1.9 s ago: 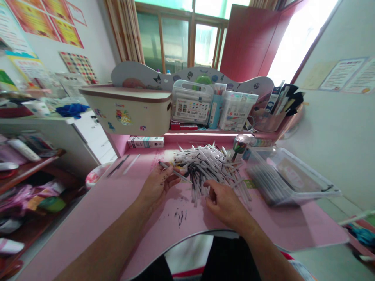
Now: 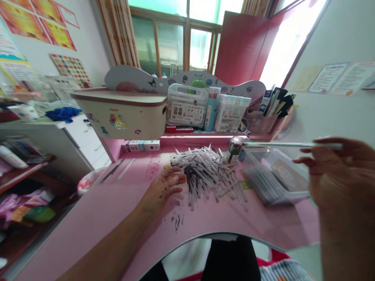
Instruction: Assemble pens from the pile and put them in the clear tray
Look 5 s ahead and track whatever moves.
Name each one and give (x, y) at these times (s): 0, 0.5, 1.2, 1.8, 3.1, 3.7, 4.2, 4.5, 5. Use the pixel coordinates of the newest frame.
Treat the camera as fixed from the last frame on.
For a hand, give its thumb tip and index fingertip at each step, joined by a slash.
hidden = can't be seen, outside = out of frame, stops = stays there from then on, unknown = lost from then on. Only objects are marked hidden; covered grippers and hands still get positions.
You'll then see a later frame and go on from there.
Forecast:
translucent white pen: (291, 145) (292, 174) hidden hidden hidden hidden hidden hidden hidden
translucent white pen: hidden hidden hidden hidden (166, 174) (165, 173) (166, 173) (174, 175) (166, 171)
left hand: (181, 176)/(179, 170) (180, 176)/(178, 171) (182, 176)/(179, 172) (180, 176)/(178, 172) (167, 169)/(168, 170) (164, 168)/(163, 169) (170, 167)/(169, 169) (171, 170)/(172, 170) (160, 170)/(161, 170)
right hand: (308, 145)/(317, 141) (284, 159)/(285, 155) (253, 153)/(249, 153) (217, 176)/(216, 176) (202, 181)/(200, 183) (202, 188)/(202, 190) (203, 189)/(202, 191) (192, 178)/(188, 181) (181, 180)/(183, 178)

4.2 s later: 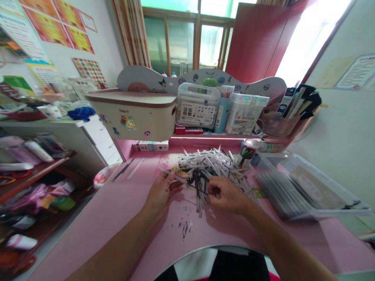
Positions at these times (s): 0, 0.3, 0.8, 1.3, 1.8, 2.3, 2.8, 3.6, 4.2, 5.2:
translucent white pen: (175, 177) (182, 179) (174, 175) (174, 175) (175, 175) (175, 176) (175, 176) (177, 176) (176, 175) (174, 175)
left hand: (178, 171)/(177, 173) (179, 174)/(180, 173) (168, 173)/(169, 173) (172, 174)/(173, 172) (174, 174)/(176, 171) (176, 175)/(176, 172) stops
right hand: (212, 197)/(212, 198) (201, 184)/(196, 186) (189, 184)/(191, 182) (192, 180)/(188, 180) (190, 179)/(189, 176) (193, 177)/(190, 178) (194, 176)/(192, 181) (194, 174)/(196, 186) (195, 175)/(194, 178) (195, 175)/(194, 180)

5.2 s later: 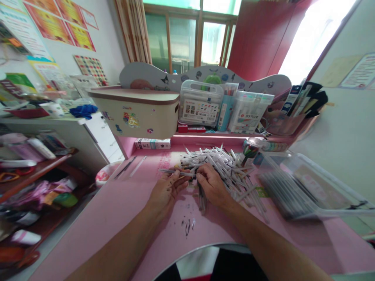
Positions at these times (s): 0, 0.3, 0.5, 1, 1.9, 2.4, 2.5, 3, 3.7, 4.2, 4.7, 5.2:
translucent white pen: (177, 173) (164, 174) (163, 173) (171, 179) (183, 189) (192, 181) (192, 181) (194, 182) (231, 149) (307, 165) hidden hidden
left hand: (181, 171)/(180, 170) (168, 167)/(169, 171) (167, 166)/(169, 168) (171, 171)/(176, 170) (190, 179)/(191, 178) (197, 184)/(197, 183) (197, 185)/(197, 184) (195, 186)/(199, 180) (187, 177)/(183, 166) (186, 176)/(182, 169) (186, 177)/(183, 170) (183, 176)/(181, 169)
right hand: (198, 174)/(197, 179) (208, 168)/(205, 168) (200, 175)/(196, 175) (190, 180)/(187, 177) (202, 166)/(201, 163) (199, 168)/(201, 169) (199, 169)/(201, 171) (197, 171)/(201, 175) (239, 150)/(238, 145) (307, 152)/(311, 142) (290, 174)/(282, 168) (257, 165)/(251, 165)

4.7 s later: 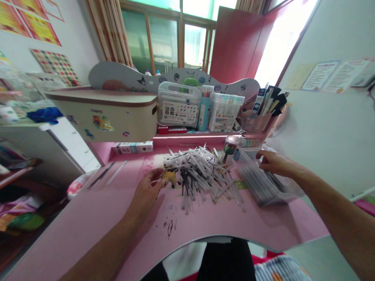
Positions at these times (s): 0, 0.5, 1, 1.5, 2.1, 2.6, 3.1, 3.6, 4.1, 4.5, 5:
translucent white pen: hidden hidden hidden hidden hidden (180, 175) (165, 176) (167, 176) (170, 176) stops
left hand: (166, 178)/(164, 172) (163, 177)/(161, 171) (162, 178)/(161, 171) (163, 179)/(163, 172) (165, 180)/(165, 173) (176, 188)/(178, 171) (168, 179)/(172, 176) (169, 180)/(174, 175) (170, 183)/(177, 178) stops
right hand: (261, 166)/(255, 162) (230, 160)/(225, 160) (184, 205)/(181, 203) (179, 209)/(179, 211) (176, 215)/(174, 213) (179, 176)/(174, 179) (196, 201)/(193, 206) (192, 206)/(192, 209) (206, 159)/(209, 158) (201, 161)/(206, 159) (201, 160)/(208, 158)

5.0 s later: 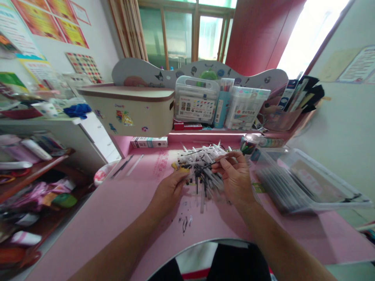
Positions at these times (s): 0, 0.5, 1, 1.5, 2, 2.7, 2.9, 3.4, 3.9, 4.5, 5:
translucent white pen: (185, 176) (183, 175) (183, 175) (190, 179) (190, 182) (192, 182) (192, 183) (193, 182) (193, 183) (183, 176) (178, 169)
thin black pen refill: (212, 165) (202, 173) hidden hidden hidden hidden hidden hidden hidden hidden hidden
left hand: (185, 180)/(193, 176) (185, 178)/(192, 173) (183, 179)/(191, 174) (187, 183)/(195, 179) (188, 186)/(196, 182) (189, 187)/(197, 181) (189, 187)/(197, 182) (189, 188)/(196, 183) (189, 187)/(197, 183) (186, 177)/(191, 177) (181, 173)/(180, 163)
right hand: (220, 159)/(227, 157) (203, 175)/(197, 173) (200, 179)/(199, 182) (202, 175)/(199, 175) (202, 180)/(198, 177) (202, 182)/(199, 178) (201, 175)/(204, 187) (203, 178)/(202, 182) (204, 182)/(203, 183) (230, 157)/(228, 156) (212, 169)/(212, 172)

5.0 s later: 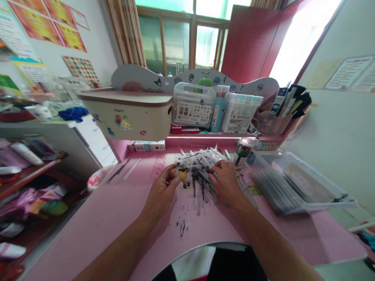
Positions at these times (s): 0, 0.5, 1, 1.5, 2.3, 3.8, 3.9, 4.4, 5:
translucent white pen: (176, 173) (177, 180) (175, 176) (179, 179) (182, 179) hidden hidden hidden hidden
left hand: (179, 177)/(178, 166) (180, 174)/(177, 173) (171, 172)/(167, 173) (177, 176)/(176, 174) (186, 178)/(183, 176) (185, 178)/(181, 171) (185, 178)/(181, 171) (182, 176)/(178, 170) (184, 179)/(182, 179)
right hand: (210, 172)/(209, 175) (208, 172)/(208, 175) (198, 185)/(199, 184) (195, 184)/(194, 184) (197, 180)/(200, 181) (293, 162)/(282, 157) (288, 158)/(277, 150) (204, 208)/(200, 212) (203, 199)/(199, 203)

